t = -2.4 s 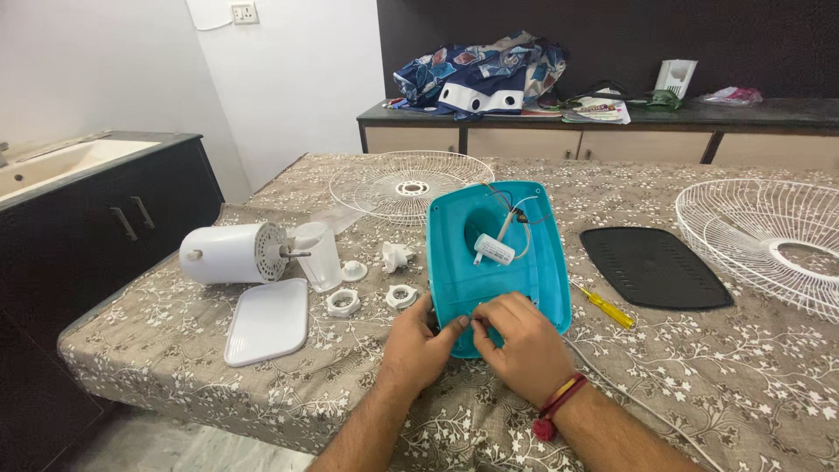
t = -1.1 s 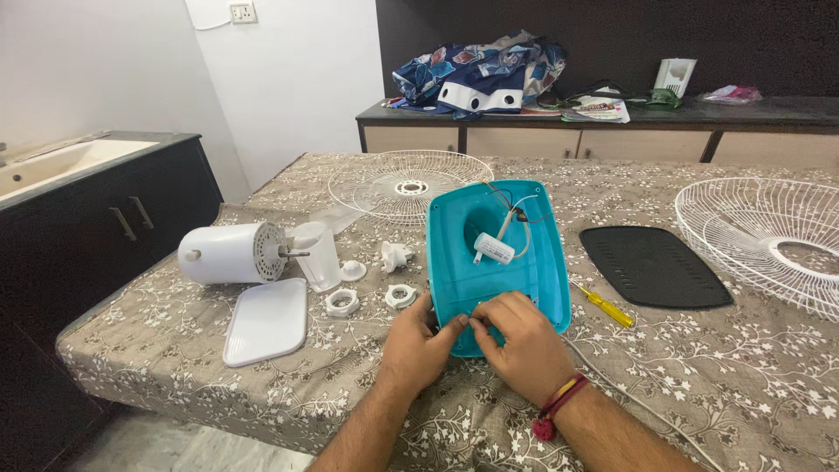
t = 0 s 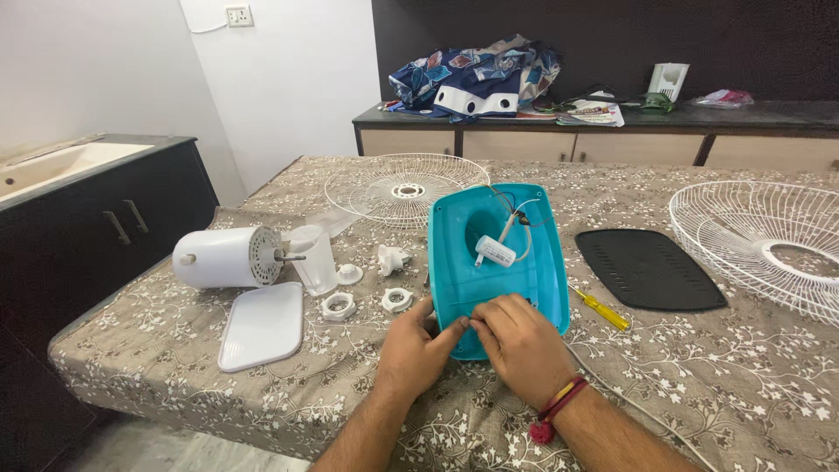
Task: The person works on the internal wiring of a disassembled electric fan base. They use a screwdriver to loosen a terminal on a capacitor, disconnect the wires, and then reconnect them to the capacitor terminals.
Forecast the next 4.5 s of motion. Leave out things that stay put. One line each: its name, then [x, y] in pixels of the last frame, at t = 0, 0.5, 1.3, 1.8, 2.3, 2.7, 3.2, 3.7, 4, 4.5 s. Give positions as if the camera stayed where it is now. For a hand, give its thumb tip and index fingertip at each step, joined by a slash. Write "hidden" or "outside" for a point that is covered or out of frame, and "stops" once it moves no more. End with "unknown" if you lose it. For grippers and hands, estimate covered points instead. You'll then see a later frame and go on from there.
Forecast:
left hand: [464, 323]/[458, 306] [468, 325]/[458, 309] [449, 306]/[422, 285] [464, 333]/[464, 323] [457, 324]/[454, 320] [393, 293]/[401, 297] [395, 292]/[396, 296] [393, 290]/[391, 284] [382, 294]/[390, 285] [453, 331]/[427, 325]
right hand: [476, 328]/[478, 316] [478, 324]/[481, 316] [475, 341]/[471, 328] [476, 338]/[477, 330] [470, 350]/[473, 327] [460, 366]/[470, 358] [469, 356]/[478, 351] [468, 356]/[478, 348] [469, 357]/[476, 351] [481, 334]/[485, 314]

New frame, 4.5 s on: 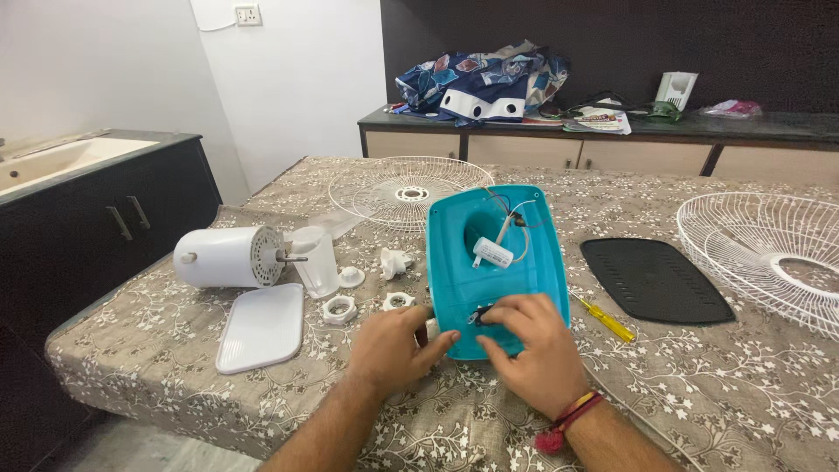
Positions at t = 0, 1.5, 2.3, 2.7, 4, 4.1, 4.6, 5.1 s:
black switch block with white buttons: [492, 313] [493, 345] [385, 296] [365, 318] [365, 332] stops
left hand: [456, 338]/[430, 331] [478, 353]/[465, 315] [378, 306]/[365, 292] [361, 314]/[347, 321] [450, 330]/[446, 324] [450, 329]/[448, 324] [450, 325]/[446, 316] [449, 313]/[447, 339]
right hand: [485, 342]/[489, 322] [492, 331]/[488, 343] [476, 358]/[482, 340] [476, 362]/[481, 351] [532, 312]/[537, 296] [529, 313]/[533, 299] [541, 306]/[548, 271] [546, 304]/[570, 272]

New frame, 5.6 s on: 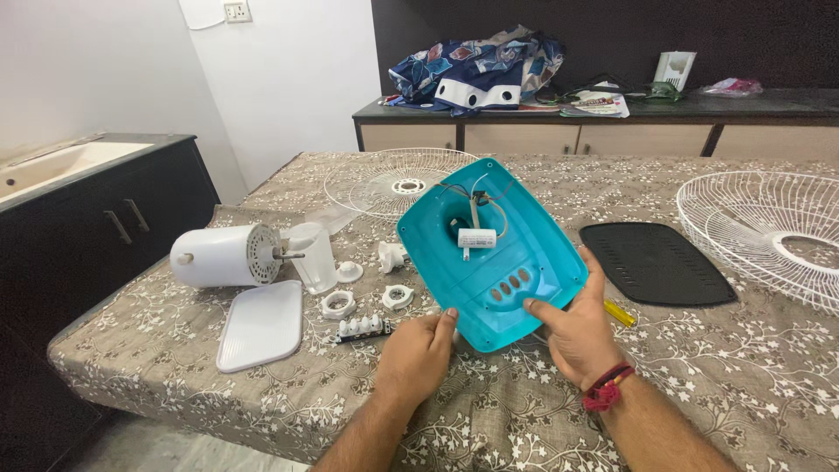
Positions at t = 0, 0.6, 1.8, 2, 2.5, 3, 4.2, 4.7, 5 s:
teal plastic fan base: [492, 254] [476, 274] [490, 282] [490, 280] [493, 283] stops
yellow screwdriver: [617, 312] [617, 312] [625, 261] [601, 266] [515, 323] [510, 349] [514, 334] [487, 304] [519, 335]
white cylindrical capacitor: [477, 239] [451, 265] [465, 285] [463, 283] [468, 284] stops
left hand: [450, 311]/[447, 345] [415, 308]/[373, 272] [423, 319]/[395, 268] [424, 316]/[386, 264] [440, 311]/[400, 283] [419, 323]/[412, 292] [418, 326]/[420, 279] stops
right hand: [529, 304]/[573, 249] [534, 285]/[550, 268] [619, 266]/[619, 256] [591, 276]/[590, 269] [505, 326]/[507, 318] [506, 337]/[498, 332] [493, 307]/[477, 316] [500, 319]/[505, 316] [494, 307]/[486, 314]

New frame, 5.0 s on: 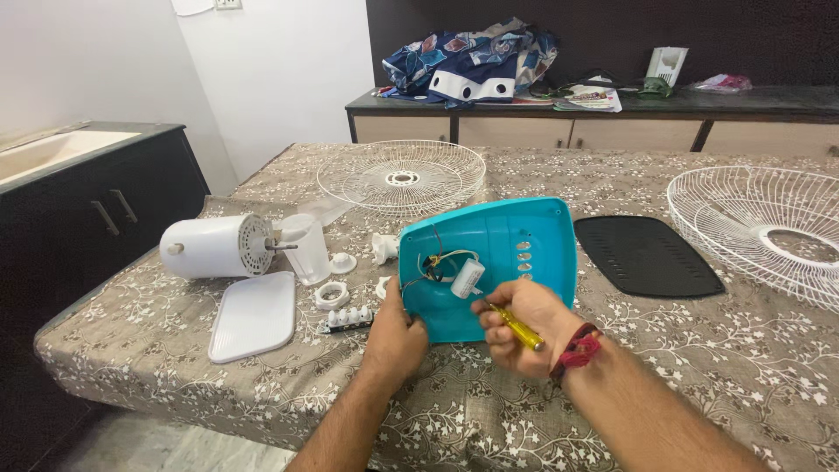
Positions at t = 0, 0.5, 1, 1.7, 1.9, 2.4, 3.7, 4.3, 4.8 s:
yellow screwdriver: [513, 324] [518, 343] [546, 327] [525, 315] [516, 313] [520, 326] [523, 336] [515, 331] [507, 340]
left hand: [416, 319]/[413, 277] [418, 320]/[412, 279] [427, 316]/[415, 291] [423, 311]/[411, 289] [420, 305]/[380, 260] [479, 336]/[474, 320] [456, 289]/[467, 285] stops
right hand: [486, 299]/[479, 306] [487, 297]/[479, 311] [528, 348]/[528, 320] [532, 321]/[510, 316] [521, 324]/[511, 316] [530, 329]/[512, 336] [523, 343]/[521, 345] [509, 334]/[510, 350] [509, 333]/[494, 356]

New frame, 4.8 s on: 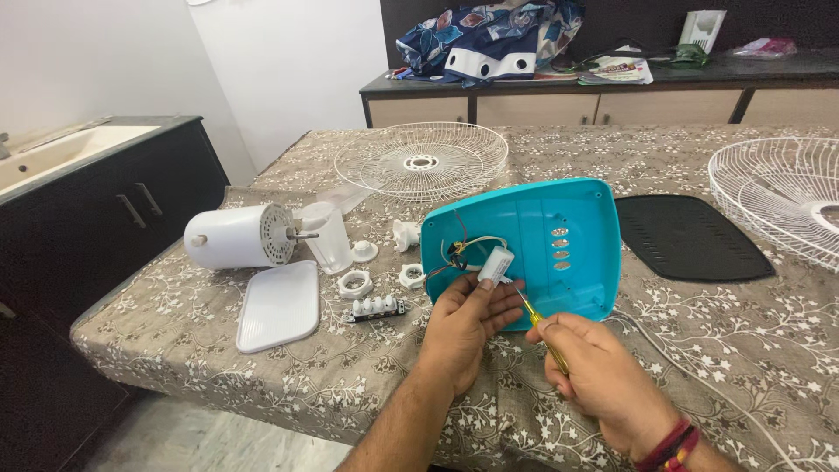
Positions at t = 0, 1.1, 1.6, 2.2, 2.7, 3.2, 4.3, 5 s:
teal plastic fan base: [524, 256] [494, 250] [491, 256] [489, 264] [487, 263] [480, 257] stops
yellow screwdriver: [541, 328] [519, 308] [517, 292] [505, 329] [500, 323] [499, 313] [493, 317] [502, 307]
white cylindrical capacitor: [496, 266] [469, 262] [467, 265] [462, 271] [460, 272] [456, 267] stops
left hand: [486, 277]/[499, 274] [468, 275]/[475, 266] [461, 276]/[469, 269] [456, 277]/[471, 273] [460, 279]/[471, 278] [452, 277]/[466, 278] stops
right hand: [544, 321]/[528, 344] [527, 318]/[513, 321] [517, 297]/[510, 305] [513, 339]/[515, 354] [503, 323]/[493, 347] [489, 293]/[469, 304] [486, 303]/[479, 317] [491, 283]/[475, 291]

